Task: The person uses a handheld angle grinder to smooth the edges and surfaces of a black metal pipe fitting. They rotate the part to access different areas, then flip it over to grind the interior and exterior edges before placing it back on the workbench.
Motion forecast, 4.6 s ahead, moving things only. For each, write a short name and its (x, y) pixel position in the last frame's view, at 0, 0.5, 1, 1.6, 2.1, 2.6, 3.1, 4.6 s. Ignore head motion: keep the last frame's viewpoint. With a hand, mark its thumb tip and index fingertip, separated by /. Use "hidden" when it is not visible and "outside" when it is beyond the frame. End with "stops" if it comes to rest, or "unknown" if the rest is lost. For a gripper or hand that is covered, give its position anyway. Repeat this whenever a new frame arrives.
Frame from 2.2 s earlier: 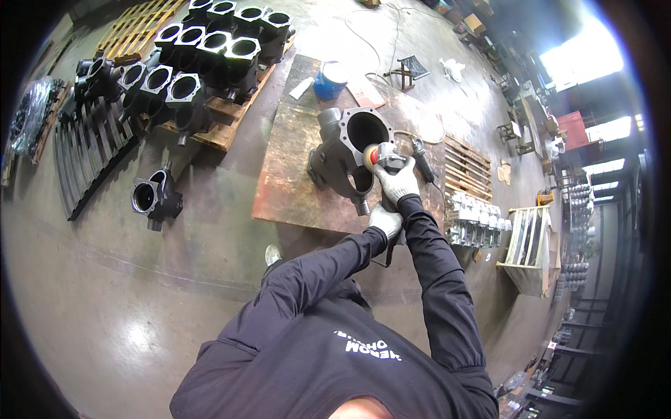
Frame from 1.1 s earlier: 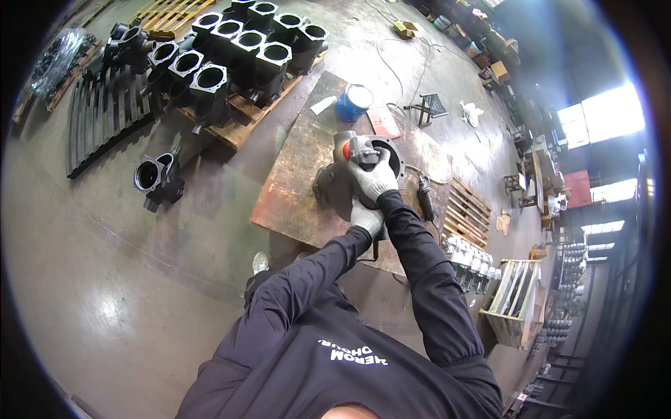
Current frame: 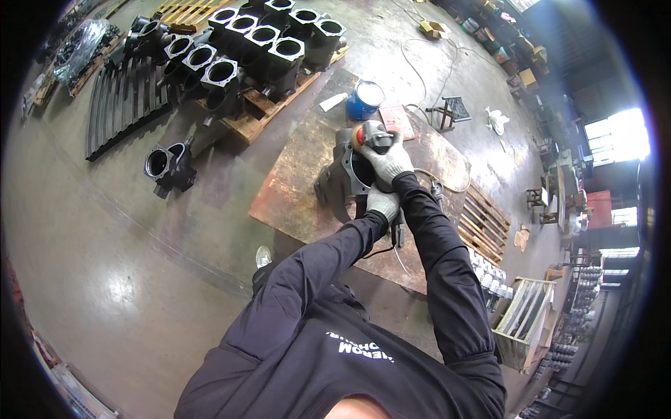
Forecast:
angle grinder with red-hubbed wheel: (377, 144) (374, 146) (392, 143) (409, 151) (414, 168) (415, 191) (412, 177) (392, 185)
left hand: (398, 177)/(395, 171) (382, 181)/(388, 172) (407, 183)/(406, 174) (415, 196)/(410, 188) (419, 215)/(413, 205) (417, 238)/(414, 235) (426, 221)/(415, 213) (410, 227)/(400, 222)
right hand: (365, 149)/(396, 135) (359, 155)/(389, 136) (376, 145)/(409, 135) (395, 151)/(423, 148) (400, 167)/(429, 165) (398, 193)/(432, 188) (397, 180)/(426, 171) (374, 195)/(405, 177)

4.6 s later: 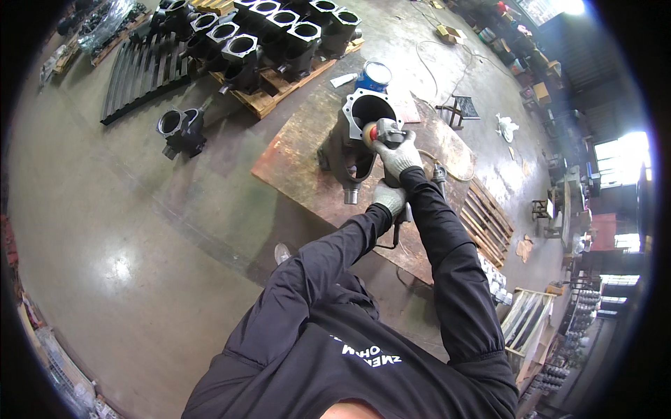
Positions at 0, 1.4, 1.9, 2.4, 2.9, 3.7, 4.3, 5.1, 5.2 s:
angle grinder with red-hubbed wheel: (390, 139) (410, 135) (383, 152) (390, 153) (404, 133) (386, 139) (363, 113) stops
left hand: (407, 184)/(398, 182) (428, 174)/(421, 169) (406, 196)/(393, 190) (400, 191)/(398, 187) (419, 170)/(414, 166) (393, 176)/(394, 172) (370, 154)/(377, 148) (365, 157)/(371, 153) (366, 157)/(372, 153)
right hand: (371, 143)/(403, 132) (398, 142)/(424, 128) (376, 163)/(397, 145) (386, 160)/(406, 144) (395, 138)/(417, 127) (386, 144)/(405, 132) (356, 117)/(383, 108) (360, 135)/(378, 114) (361, 134)/(379, 113)

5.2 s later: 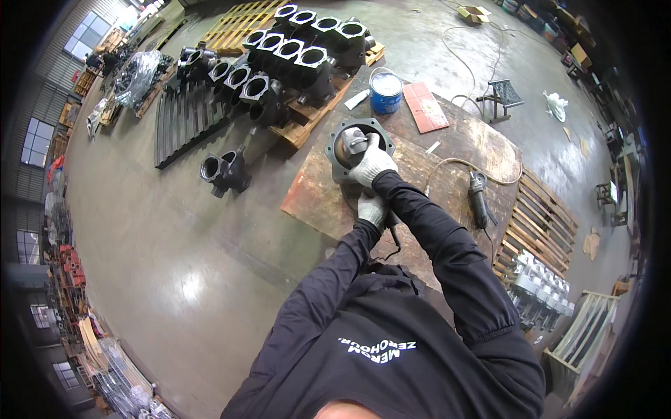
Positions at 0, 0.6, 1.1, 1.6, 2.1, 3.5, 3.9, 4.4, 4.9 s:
left hand: (370, 187)/(379, 180) (376, 183)/(381, 174) (393, 187)/(387, 178) (387, 185)/(382, 177) (391, 187)/(383, 178) (397, 191)/(387, 183) (390, 185)/(385, 179) (392, 184)/(387, 178) (398, 182)/(390, 174)
right hand: (350, 169)/(370, 140) (350, 164)/(379, 136) (349, 170)/(380, 135) (354, 167)/(375, 135) (349, 168)/(379, 138) (359, 173)/(378, 139) (357, 168)/(375, 134) (357, 168)/(377, 134) (359, 166)/(382, 130)

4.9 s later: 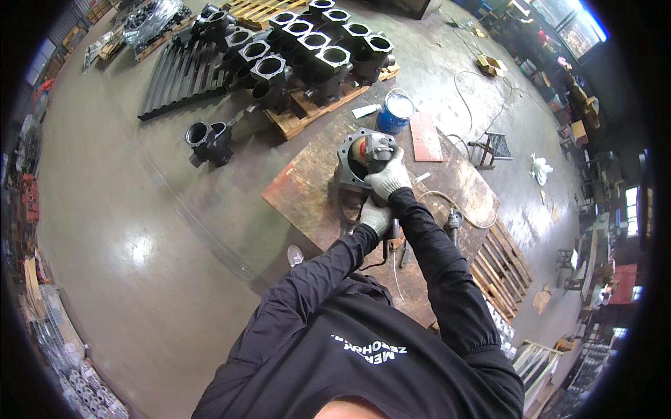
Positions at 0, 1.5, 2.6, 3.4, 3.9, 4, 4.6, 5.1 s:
angle grinder with red-hubbed wheel: (379, 155) (386, 154) (390, 163) (384, 153) (376, 143) (373, 150) (384, 167) (395, 167)
left hand: (396, 202)/(388, 192) (402, 199)/(400, 191) (405, 206)/(400, 201) (381, 198)/(390, 198) (366, 188)/(385, 193) (362, 185)/(379, 188) (393, 209)/(393, 204) (414, 220)/(401, 207)
right hand: (367, 177)/(396, 150) (375, 176)/(401, 150) (376, 184)/(407, 159) (382, 180)/(407, 159) (374, 174)/(403, 152) (373, 178)/(395, 160) (377, 185)/(404, 163) (380, 188)/(410, 161)

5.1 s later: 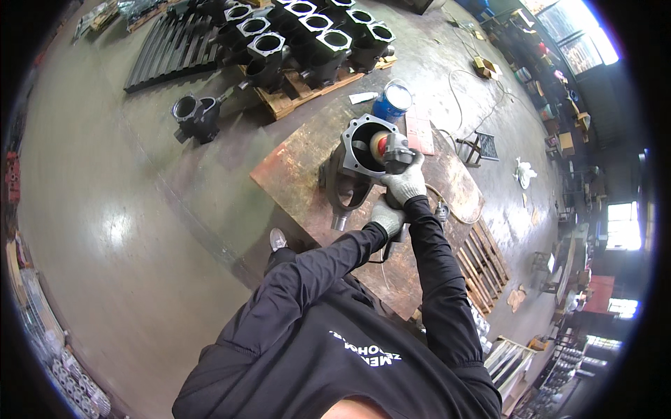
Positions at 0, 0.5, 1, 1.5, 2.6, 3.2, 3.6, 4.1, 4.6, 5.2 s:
angle grinder with red-hubbed wheel: (395, 156) (390, 158) (389, 159) (380, 160) (364, 151) (361, 143) (361, 144) (362, 144) (363, 141) (371, 139)
left hand: (410, 210)/(397, 196) (406, 206)/(396, 198) (408, 209)/(393, 199) (404, 205)/(392, 197) (357, 193)/(373, 189) (362, 195)/(368, 188) (363, 200)/(369, 191) (356, 185)/(368, 185) (352, 181)/(368, 180) (368, 181)/(374, 179)
right hand: (381, 176)/(412, 152) (380, 179)/(406, 153) (378, 181)/(405, 153) (373, 181)/(401, 150) (362, 171)/(383, 151) (363, 169)/(384, 146) (362, 168)/(382, 146) (361, 166)/(381, 145) (362, 162)/(386, 142) (368, 159)/(392, 140)

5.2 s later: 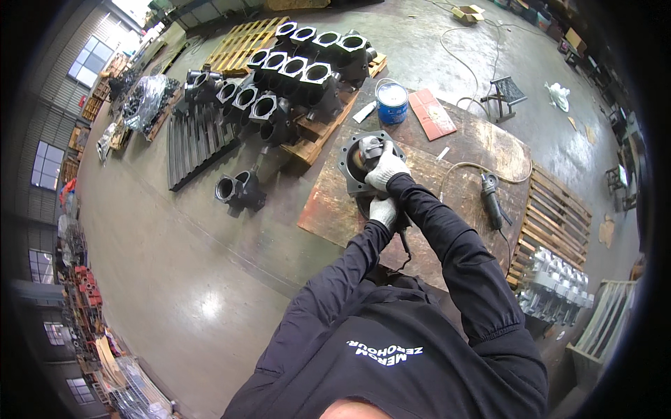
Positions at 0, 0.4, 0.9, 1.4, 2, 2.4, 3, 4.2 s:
angle grinder with red-hubbed wheel: (372, 153) (376, 169) (391, 163) (381, 154) (383, 155) (392, 159) (392, 170) (378, 155)
left hand: (390, 191)/(396, 186) (394, 202)/(405, 192) (421, 197)/(419, 194) (409, 194)/(408, 186) (412, 192)/(409, 185) (417, 196)/(416, 188) (423, 208)/(414, 201) (401, 196)/(400, 190)
right hand: (371, 174)/(388, 145) (377, 190)/(391, 155) (386, 185)/(405, 151) (376, 179)/(397, 146) (377, 176)/(396, 144) (383, 182)/(407, 146) (385, 195)/(409, 154) (372, 179)/(396, 146)

